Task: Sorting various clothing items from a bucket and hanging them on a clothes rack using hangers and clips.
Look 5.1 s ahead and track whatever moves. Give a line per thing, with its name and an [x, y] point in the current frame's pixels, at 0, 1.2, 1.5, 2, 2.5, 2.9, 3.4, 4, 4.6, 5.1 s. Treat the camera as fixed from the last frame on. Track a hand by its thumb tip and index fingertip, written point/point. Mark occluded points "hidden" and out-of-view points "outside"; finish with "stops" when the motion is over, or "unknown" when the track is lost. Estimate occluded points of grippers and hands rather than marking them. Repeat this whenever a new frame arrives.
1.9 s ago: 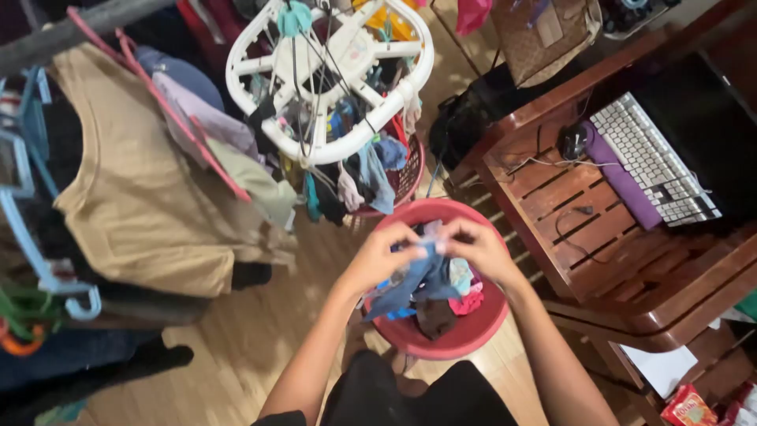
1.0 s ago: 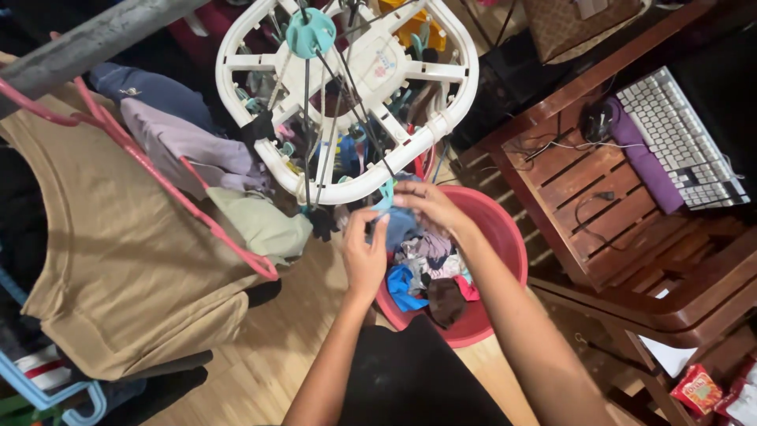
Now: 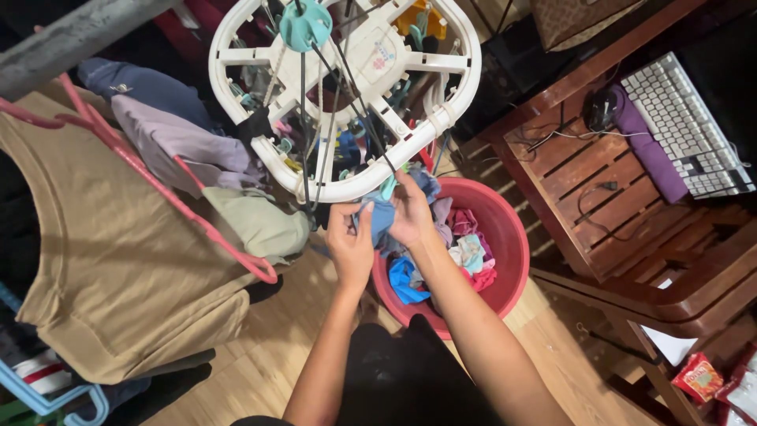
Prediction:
brown cap: [441, 296] [441, 296] [441, 296] [441, 296] [421, 287] [429, 287] [463, 318] [451, 312] [359, 398] outside
pink hanger with caps: [172, 183] [172, 183] [172, 183] [172, 183] [172, 183] [172, 183] [172, 183] [172, 183] [172, 183] [145, 192]
left hand: [369, 207]/[363, 209] [414, 236]/[407, 228] [398, 221]/[374, 211] [416, 299]/[418, 289] [431, 270]/[430, 269] [451, 285]/[456, 262] [451, 300]/[447, 306] [442, 368]/[476, 346] outside outside
right hand: [398, 170]/[374, 170] [438, 265]/[453, 227] [463, 344]/[469, 327] [439, 336]/[437, 320] [429, 301]/[425, 294] [457, 305]/[450, 297] [517, 330]/[509, 315] [482, 327]/[461, 318] [289, 301]/[273, 279] [111, 335]/[101, 310]

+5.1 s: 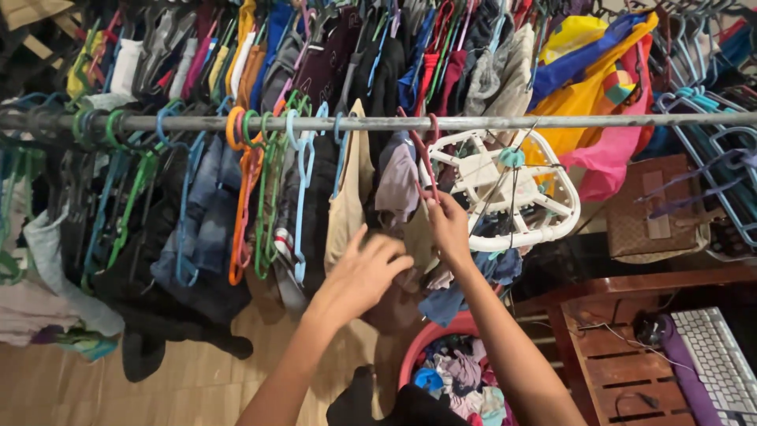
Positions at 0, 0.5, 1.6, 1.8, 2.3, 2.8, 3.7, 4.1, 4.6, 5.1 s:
brown cap: [396, 305] [380, 248] [380, 202] [356, 203] stops
gray underwear: [477, 373] [477, 373] [477, 373] [477, 373] [477, 373] [477, 373] [423, 424] [439, 424] outside outside
pink hanger with caps: [422, 178] [420, 189] [416, 178] [401, 176] [374, 203] stops
pale pink garment: [489, 386] [489, 386] [489, 386] [489, 386] [489, 386] [489, 386] outside outside stops
left hand: [389, 274]/[403, 262] [371, 203]/[377, 184] [360, 226]/[351, 197] [364, 238]/[354, 205] [469, 354]/[473, 344] outside/[444, 424] outside/[403, 415] outside outside [465, 412]/[481, 418]
right hand: [430, 200]/[423, 195] [435, 240]/[432, 229] [419, 208]/[413, 204] [403, 200]/[403, 191] [476, 370]/[480, 360] outside outside outside outside outside

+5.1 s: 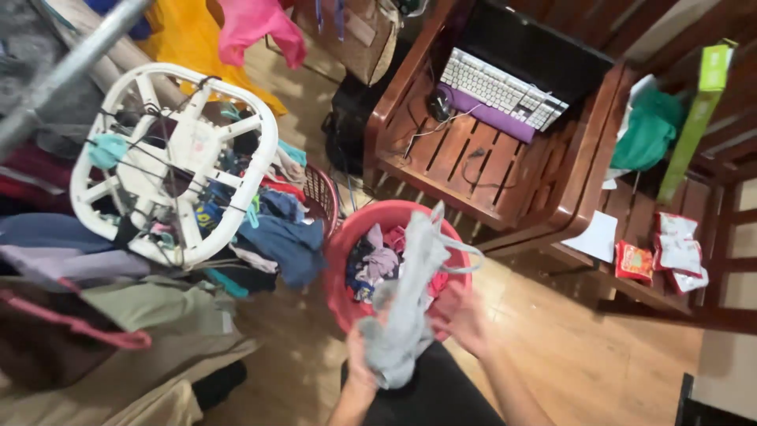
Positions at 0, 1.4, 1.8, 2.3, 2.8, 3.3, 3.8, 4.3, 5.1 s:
gray underwear: [405, 302] [395, 265] [379, 256] [390, 279] [377, 256] [371, 260] [317, 286] [340, 287] [351, 280]
left hand: [358, 317]/[372, 305] [374, 247]/[381, 250] [313, 224]/[324, 221] [256, 220]/[262, 216] [252, 215]/[260, 201] [273, 219]/[265, 189] [335, 326]/[292, 212] [338, 297]/[318, 265] [308, 343]/[304, 327]
right hand: [472, 287]/[449, 284] [429, 239]/[449, 193] [458, 211]/[444, 217] [517, 188]/[508, 175] [530, 194]/[524, 195] [530, 189]/[521, 171] [353, 260]/[341, 257] [335, 256]/[303, 273] [412, 264]/[418, 256]

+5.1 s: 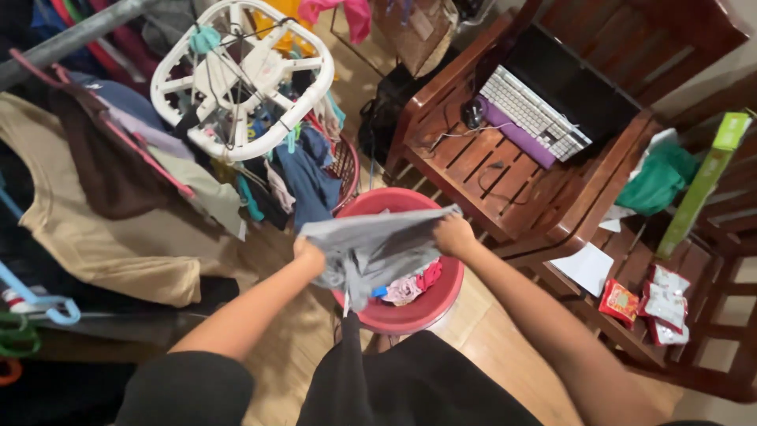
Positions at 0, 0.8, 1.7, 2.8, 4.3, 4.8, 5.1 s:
gray underwear: [376, 246] [384, 239] [365, 220] [342, 106] [362, 124] [380, 185] [369, 176]
light blue hanger with purple ribbon: outside outside outside outside [393, 75] [392, 112] [417, 65]
left hand: [326, 292]/[324, 278] [315, 233]/[316, 233] [375, 184]/[377, 164] [315, 61]/[315, 47] [291, 44]/[301, 37] [367, 110]/[370, 116] [356, 86]/[362, 94]
right hand: [437, 242]/[443, 236] [449, 241]/[449, 243] [383, 164]/[385, 161] [390, 23]/[402, 18] [474, 124]/[485, 116] [462, 161]/[468, 150] [462, 213]/[459, 207]

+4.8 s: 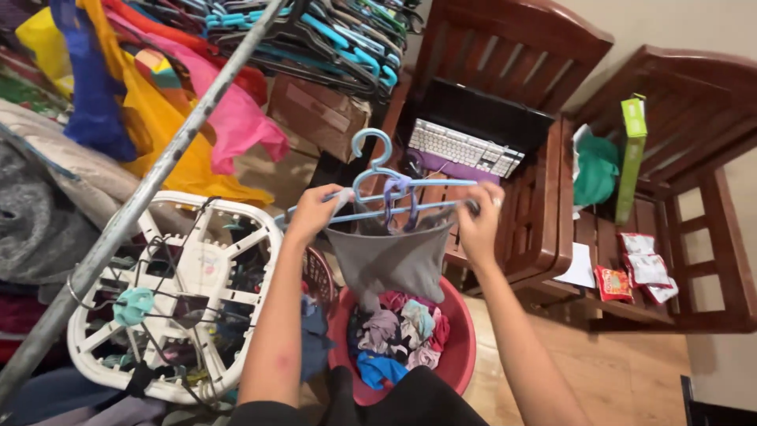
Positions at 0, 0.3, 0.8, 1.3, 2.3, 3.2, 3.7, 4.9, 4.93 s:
gray underwear: [390, 258] [370, 250] [386, 249] [359, 256] [316, 268] outside outside outside outside
light blue hanger with purple ribbon: [388, 199] [397, 150] [379, 214] [377, 209] [294, 292] outside outside outside outside
left hand: [347, 193]/[350, 196] [331, 179]/[339, 183] [327, 206]/[331, 202] [344, 198]/[348, 196] [338, 251]/[322, 228] outside outside outside outside
right hand: [456, 207]/[458, 196] [463, 243]/[458, 238] [493, 202]/[491, 186] [460, 217]/[454, 200] [362, 308]/[362, 290] outside outside outside outside

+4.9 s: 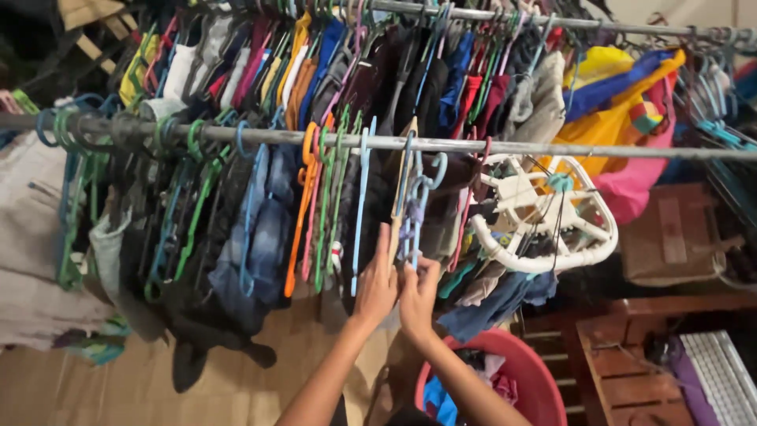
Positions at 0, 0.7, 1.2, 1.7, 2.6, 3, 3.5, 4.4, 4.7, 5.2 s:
gray underwear: [408, 248] [376, 258] hidden hidden hidden hidden hidden [412, 139] hidden hidden
light blue hanger with purple ribbon: [415, 215] [388, 205] [349, 206] [379, 212] [370, 239] [357, 211] [386, 145] [421, 103] [417, 115] [417, 115]
beige top on a blue hanger: [397, 213] [366, 232] [322, 212] [344, 211] [365, 215] [355, 191] [377, 131] [385, 98] [396, 81] [396, 81]
light blue hanger with black garment: [362, 207] [362, 207] [287, 227] [281, 246] [259, 241] stops
bunch of dark clothes on hangers: [428, 80] [428, 80] [428, 80] [428, 80] [428, 80] [428, 91] [478, 114] [477, 124] [477, 124] hidden
left hand: [393, 270]/[380, 230] [358, 208]/[361, 197] [298, 196]/[296, 189] [306, 227]/[305, 207] [369, 230]/[366, 220] [365, 190]/[366, 188] [393, 109]/[393, 109] [390, 88]/[387, 77] [390, 117]/[375, 88] [411, 290]/[415, 289]
right hand: [409, 265]/[412, 263] [381, 259]/[383, 263] [318, 255]/[338, 210] [339, 259]/[363, 215] [376, 265]/[377, 234] [397, 96]/[430, 75] [464, 132]/[477, 102] [421, 126]/[428, 112] [413, 135]/[438, 116] [427, 276]/[438, 257]

